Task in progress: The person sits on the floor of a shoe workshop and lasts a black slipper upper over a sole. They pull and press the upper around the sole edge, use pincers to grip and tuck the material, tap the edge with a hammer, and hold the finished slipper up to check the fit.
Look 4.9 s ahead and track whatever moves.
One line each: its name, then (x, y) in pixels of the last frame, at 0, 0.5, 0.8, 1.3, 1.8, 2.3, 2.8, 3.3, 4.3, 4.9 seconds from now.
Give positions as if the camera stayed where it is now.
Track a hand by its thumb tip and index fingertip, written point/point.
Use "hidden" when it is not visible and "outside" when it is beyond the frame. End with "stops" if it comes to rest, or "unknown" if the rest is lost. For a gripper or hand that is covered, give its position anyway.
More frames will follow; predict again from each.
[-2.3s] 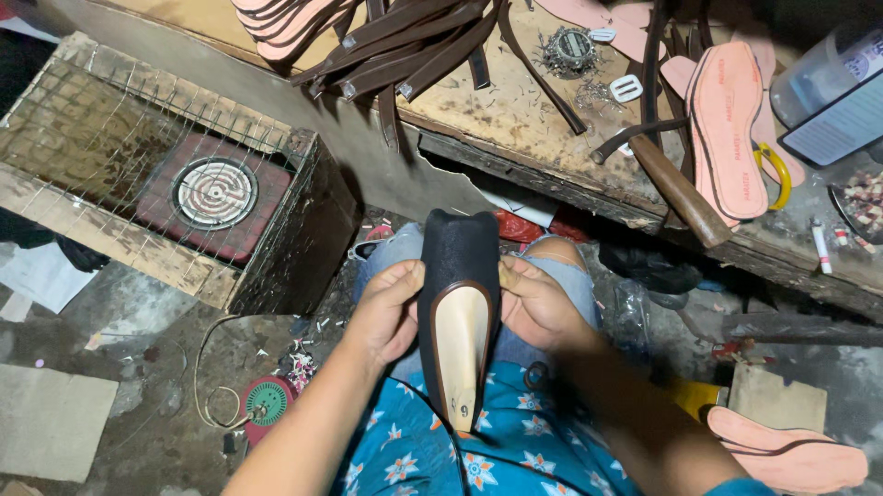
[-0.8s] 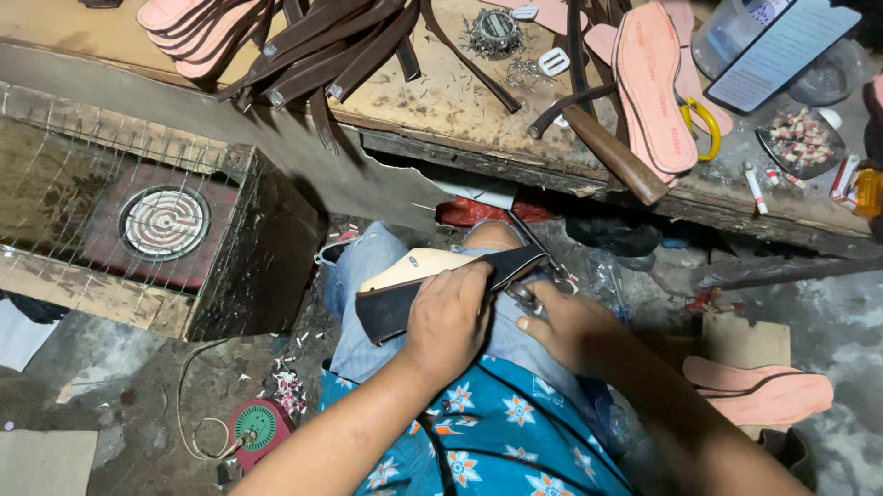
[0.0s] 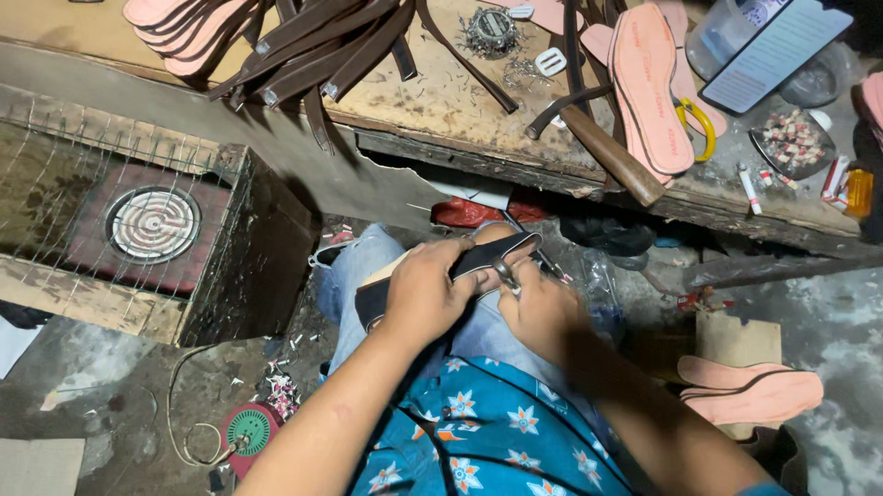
black slipper on a shoe last: (448, 273) (450, 264) (451, 266) (445, 264) (449, 260) (434, 263) (405, 283) (414, 265) (418, 265) (421, 264)
metal pincers with grey handles: (510, 281) (496, 274) (496, 277) (506, 258) (516, 282) (505, 256) (415, 295) (436, 329) (423, 320) (410, 299)
left hand: (478, 277)/(474, 249) (470, 265)/(469, 237) (477, 254)/(476, 236) (483, 258)/(473, 240) (485, 272)/(481, 228) (419, 273)/(406, 229) (372, 337)/(368, 295) (387, 326)/(377, 288) (387, 323)/(374, 287) (377, 301)/(373, 271)
right hand: (509, 296)/(524, 279) (503, 299)/(513, 284) (504, 301)/(515, 284) (502, 284)/(513, 265) (509, 300)/(515, 277) (468, 277)/(488, 242) (411, 304)/(412, 285) (443, 353)/(439, 326) (429, 339)/(424, 329) (418, 321)/(429, 307)

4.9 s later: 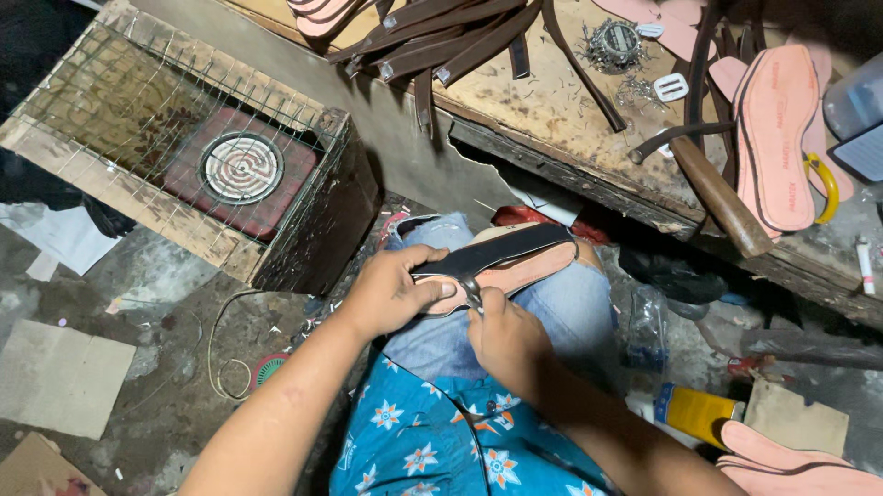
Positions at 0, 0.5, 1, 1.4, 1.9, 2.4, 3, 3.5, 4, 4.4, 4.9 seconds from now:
black slipper on a shoe last: (494, 265) (493, 263) (494, 262) (492, 262) (416, 262) (433, 281) (431, 254) (464, 250) (491, 303) (483, 267) (435, 252)
metal pincers with grey handles: (475, 296) (469, 293) (491, 306) (476, 302) (477, 318) (492, 332) (472, 293) (510, 324) (556, 349) (517, 288) (496, 280)
left hand: (443, 290)/(444, 260) (453, 277)/(453, 255) (461, 285)/(445, 262) (434, 297)/(438, 248) (426, 277)/(421, 234) (446, 298)/(444, 254) (445, 264)/(428, 223) (475, 264)/(469, 214) (493, 325)/(515, 280) (490, 277)/(486, 215) (432, 253)/(429, 201)
right hand: (473, 319)/(488, 308) (481, 329)/(489, 311) (490, 335)/(494, 309) (484, 331)/(486, 309) (484, 340)/(455, 307) (507, 349)/(468, 329) (456, 314)/(464, 302) (518, 344)/(482, 299) (574, 371)/(522, 348) (489, 295)/(507, 270) (492, 312)/(475, 291)

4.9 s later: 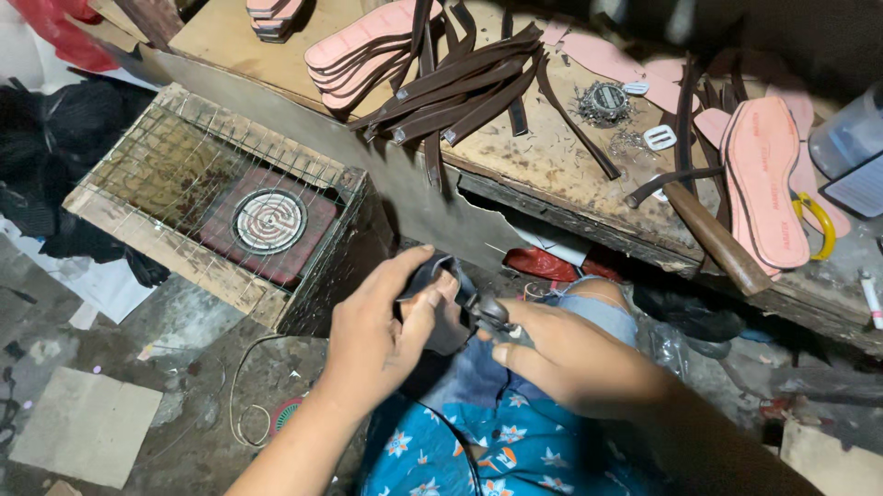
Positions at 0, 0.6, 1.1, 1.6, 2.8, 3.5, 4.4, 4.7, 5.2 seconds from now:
black slipper on a shoe last: (441, 300) (514, 320) (431, 305) (461, 319) (441, 285) (437, 275) (440, 282) (441, 284) (503, 292)
metal pincers with grey handles: (499, 324) (535, 308) (462, 299) (481, 325) (472, 211) (480, 191) (493, 220) (501, 254) (525, 290)
left hand: (439, 302)/(435, 256) (504, 332)/(505, 273) (440, 308)/(429, 253) (454, 310)/(462, 290) (441, 243)/(423, 209) (451, 221)/(435, 198) (447, 248)/(438, 215) (442, 260)/(430, 221) (498, 306)/(485, 241)
right hand: (497, 354)/(481, 334) (565, 344)/(561, 312) (471, 317)/(476, 284) (514, 372)/(514, 336) (460, 231)/(463, 209) (457, 208)/(468, 182) (465, 234)/(478, 206) (496, 276)/(499, 251) (556, 293)/(559, 275)

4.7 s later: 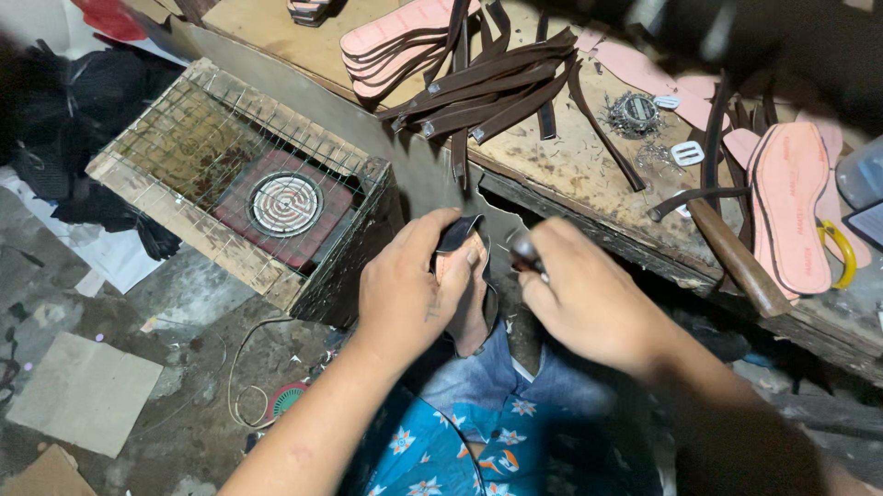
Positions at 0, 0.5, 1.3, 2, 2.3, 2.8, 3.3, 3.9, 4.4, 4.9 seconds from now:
black slipper on a shoe last: (466, 280) (529, 292) (502, 308) (496, 313) (481, 306) (474, 318) (474, 311) (469, 325) (477, 322) (476, 329)
metal pincers with grey handles: (527, 255) (546, 293) (517, 314) (517, 312) (494, 312) (496, 336) (494, 321) (484, 351) (495, 332) (485, 356)
left hand: (470, 256)/(461, 216) (522, 306)/(515, 240) (498, 321)/(493, 261) (493, 309)/(491, 286) (474, 300)/(475, 276) (477, 319)/(464, 312) (472, 315)/(460, 298) (467, 323)/(465, 307) (474, 329)/(462, 314) (469, 329)/(469, 305)
right hand: (521, 277)/(526, 252) (578, 298)/(582, 281) (534, 349)/(541, 324) (533, 328)/(537, 310) (509, 339)/(515, 315) (514, 364)/(515, 341) (494, 333)/(504, 312) (498, 383)/(496, 360) (505, 357)/(513, 338) (499, 405)/(505, 370)

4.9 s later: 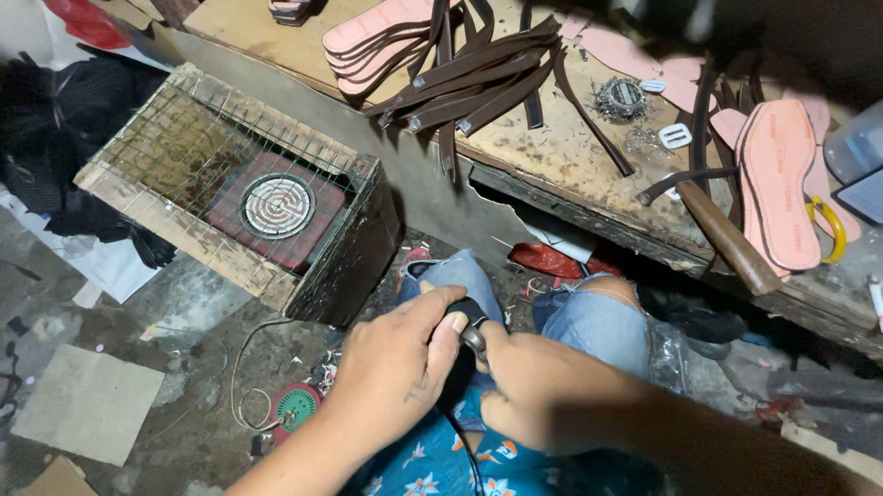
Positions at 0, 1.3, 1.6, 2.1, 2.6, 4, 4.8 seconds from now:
black slipper on a shoe last: (465, 317) (456, 309) (459, 324) (454, 308) (461, 300) (481, 321) (496, 309)
metal pincers with grey handles: (477, 344) (472, 331) (468, 357) (505, 275) (513, 258) (505, 351) (474, 324)
left hand: (458, 317)/(458, 294) (449, 309)/(455, 281) (444, 316)/(449, 298) (437, 271)/(435, 271) (445, 253)/(431, 265) (476, 334)/(456, 319) (464, 304)/(468, 285)
right hand: (492, 392)/(497, 358) (473, 365)/(484, 337) (475, 402)/(471, 365) (461, 289)/(478, 275) (477, 267)/(492, 244) (500, 379)/(496, 356) (483, 370)/(499, 346)

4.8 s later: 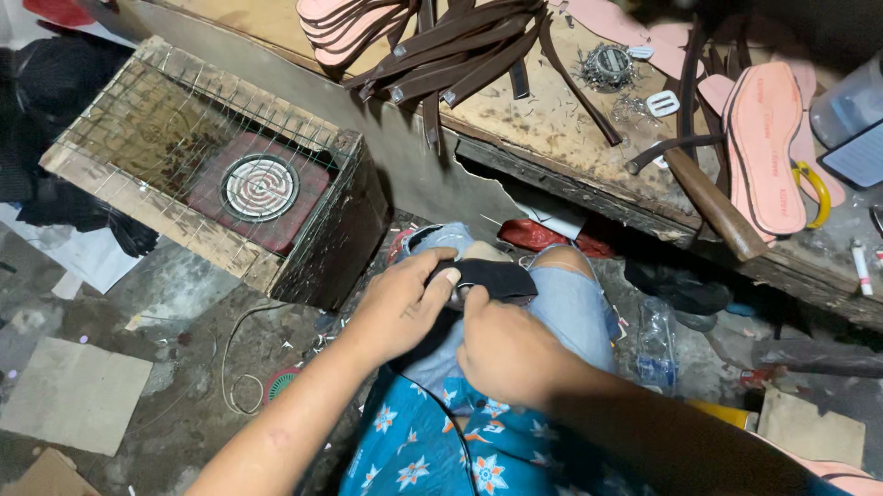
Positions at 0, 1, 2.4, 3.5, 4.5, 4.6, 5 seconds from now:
black slipper on a shoe last: (483, 278) (492, 282) (492, 283) (497, 288) (503, 296) (504, 297) (492, 280)
metal pincers with grey handles: (462, 296) (483, 336) (476, 341) (483, 326) (511, 332) (516, 333) (487, 307)
left hand: (450, 274)/(454, 256) (451, 279)/(458, 262) (442, 285)/(449, 265) (457, 310)/(456, 282) (485, 321)/(475, 290) (486, 323)/(477, 291) (454, 283)/(459, 262)
right hand: (472, 342)/(487, 318) (488, 343)/(454, 316) (482, 346)/(451, 330) (489, 363)/(488, 312) (527, 364)/(527, 328) (527, 363)/(528, 332) (491, 328)/(497, 294)

